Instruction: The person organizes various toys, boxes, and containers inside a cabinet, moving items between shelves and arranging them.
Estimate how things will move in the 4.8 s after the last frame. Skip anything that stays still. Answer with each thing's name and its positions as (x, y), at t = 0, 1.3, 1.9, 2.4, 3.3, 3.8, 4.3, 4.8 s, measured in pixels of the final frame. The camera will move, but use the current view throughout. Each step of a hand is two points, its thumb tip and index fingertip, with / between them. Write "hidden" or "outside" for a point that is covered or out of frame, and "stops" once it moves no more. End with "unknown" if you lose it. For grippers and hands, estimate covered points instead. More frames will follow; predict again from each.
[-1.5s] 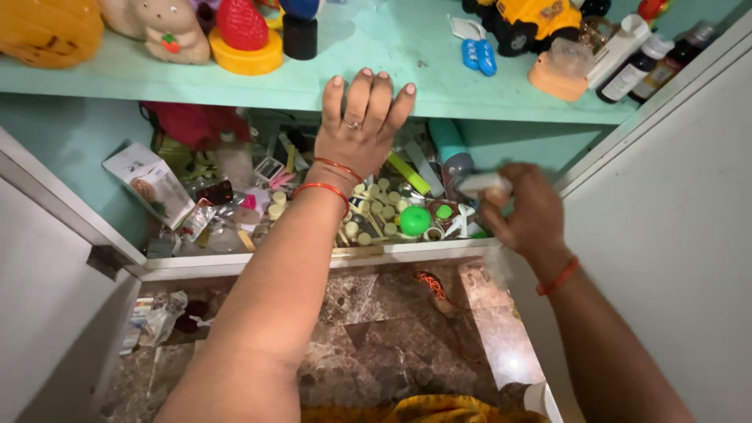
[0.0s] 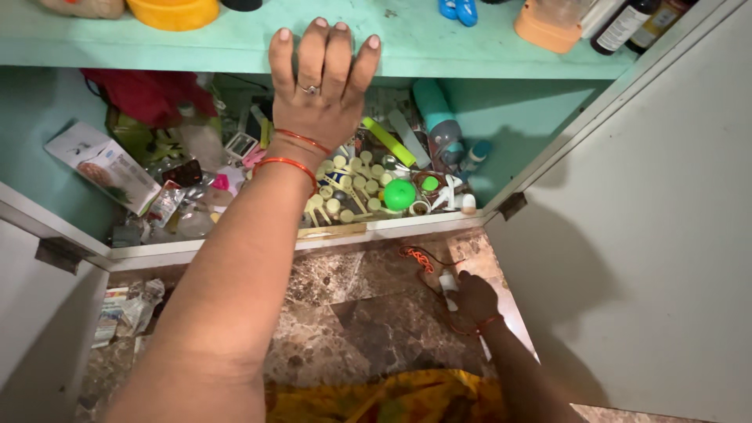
white tube: (600, 16) (600, 16) (600, 16) outside (579, 108) (524, 155) (486, 187) (486, 187)
left hand: (331, 67)/(365, 42) (323, 58)/(357, 34) (342, 66)/(365, 32) (343, 68)/(367, 33) (341, 64)/(366, 34) (338, 54)/(368, 32) (336, 53)/(365, 30) (348, 63)/(370, 27)
right hand: (448, 292)/(460, 282) (478, 174)/(480, 171) (642, 82)/(653, 83) outside (581, 111)/(613, 73) (495, 180)/(487, 168) (558, 132)/(560, 112) (565, 199)/(578, 188)

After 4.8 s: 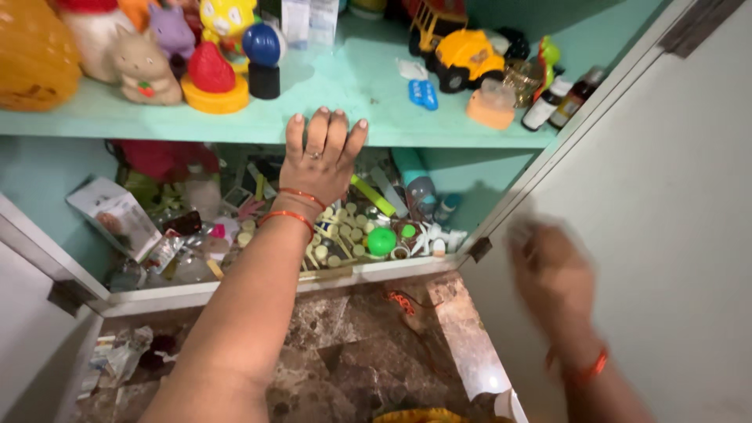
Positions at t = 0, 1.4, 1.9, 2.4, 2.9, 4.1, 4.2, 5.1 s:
white plastic tools with blue handles: (419, 86) (419, 86) (419, 86) (402, 79) (406, 79) (404, 139) (411, 175) (457, 281)
left hand: (342, 144)/(361, 121) (358, 154)/(359, 146) (342, 162)/(343, 114) (363, 156)/(341, 129) (389, 120)/(362, 105) (404, 149)/(391, 119) (413, 187)/(410, 169) (447, 283)/(454, 251)
right hand: (515, 245)/(523, 236) (470, 316)/(471, 313) (392, 85)/(416, 69) (413, 97)/(425, 83) (414, 91)/(426, 81) (406, 174)/(420, 165) (417, 209)/(432, 194) (462, 323)/(472, 305)

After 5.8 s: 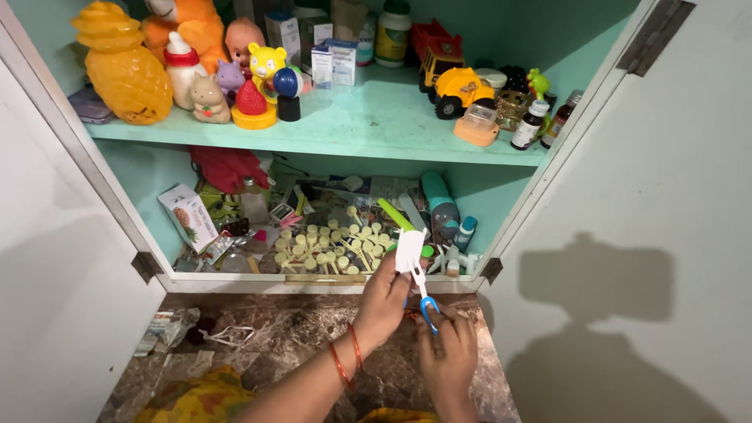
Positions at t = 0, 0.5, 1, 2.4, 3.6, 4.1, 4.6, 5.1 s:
white plastic tools with blue handles: (419, 282) (434, 282) (422, 274) (416, 295) (411, 291) (364, 257) (309, 223) (294, 212)
left hand: (409, 275)/(418, 256) (435, 293)/(444, 284) (410, 289)/(408, 253) (410, 279)/(420, 284) (340, 268)/(331, 240) (324, 268)/(317, 250) stops
right hand: (423, 323)/(431, 307) (435, 315)/(437, 304) (449, 311)/(451, 302) (426, 323)/(433, 313) (412, 320)/(422, 306) (376, 281)/(382, 270) (331, 233)/(328, 223) (343, 218)/(334, 206)

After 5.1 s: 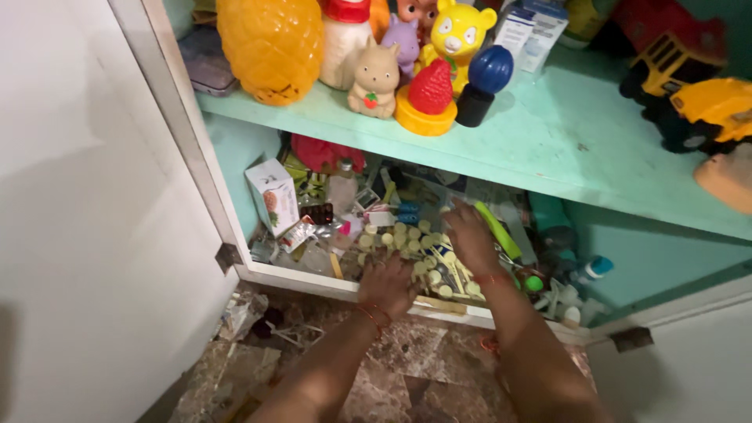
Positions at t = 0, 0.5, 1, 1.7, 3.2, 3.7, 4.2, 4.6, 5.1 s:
black cylindrical cap: (474, 107) (474, 107) (474, 107) (482, 106) (469, 293) (459, 286) stops
blue and white ball: (490, 68) (490, 68) (490, 68) (490, 68) (490, 68) (490, 68) (490, 68) (546, 104) (522, 277)
left hand: (422, 286)/(410, 265) (427, 290)/(420, 265) (425, 185)/(438, 149) (423, 176)/(435, 145) (418, 178)/(428, 147) stops
right hand: (449, 232)/(443, 215) (505, 358)/(507, 339) (542, 194)/(572, 171) (475, 117)/(538, 62) (470, 302)/(467, 283) (491, 277)/(492, 255) (510, 109)/(557, 54) (537, 102)/(577, 59) (512, 287)/(539, 260)

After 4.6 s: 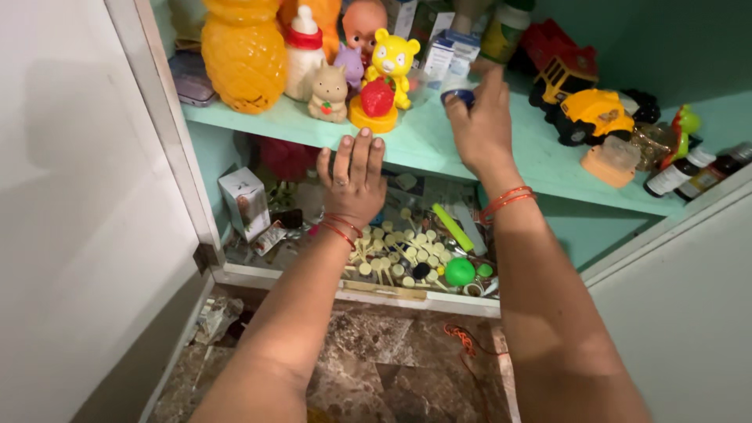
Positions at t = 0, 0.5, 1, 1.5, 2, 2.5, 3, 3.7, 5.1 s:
blue and white ball: (458, 99) (462, 242) (436, 281) stops
left hand: (369, 166)/(376, 139) (371, 167)/(376, 138) (374, 168)/(378, 137) (377, 167)/(379, 138) (373, 166)/(374, 136) (373, 169)/(376, 140) (365, 186)/(371, 145) (319, 169)/(317, 134) (324, 172)/(313, 131)
right hand: (452, 98)/(475, 65) (455, 251)/(475, 227) (430, 288)/(439, 273) (432, 286)/(441, 279) (443, 270)/(447, 260) (369, 118)/(397, 74) (358, 122)/(390, 80) (364, 116)/(388, 85) (359, 119)/(380, 80)

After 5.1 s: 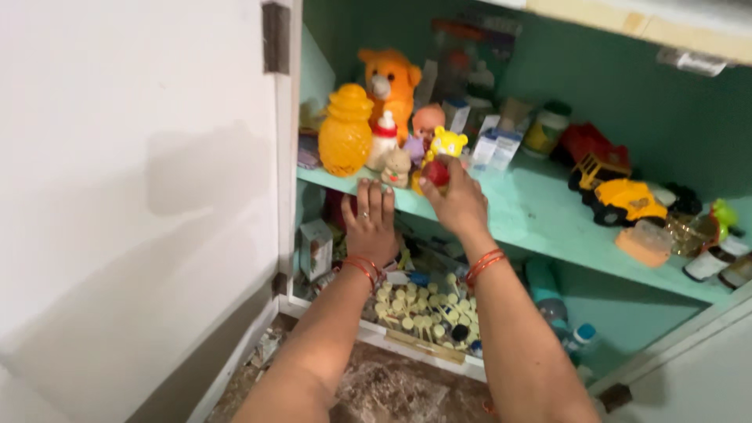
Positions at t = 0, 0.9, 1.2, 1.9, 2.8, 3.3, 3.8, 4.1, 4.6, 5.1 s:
red toy strawberry: (436, 173) (376, 292) hidden hidden hidden (362, 301) stops
round yellow lid: (421, 184) (421, 184) (421, 184) (421, 184) (428, 260) (384, 316) (373, 314) stops
beige rabbit toy: (396, 168) (396, 168) (396, 168) (396, 168) (396, 168) (396, 168) (396, 168) (396, 168) (396, 168) (415, 172)
right hand: (423, 183)/(442, 158) (375, 301)/(373, 285) (364, 302)/(359, 290) (438, 248)/(438, 244) (426, 276)/(446, 256) (389, 332)/(393, 310) (411, 331)/(409, 311) (452, 259)/(456, 255) (388, 183)/(416, 150) (404, 187)/(429, 158)

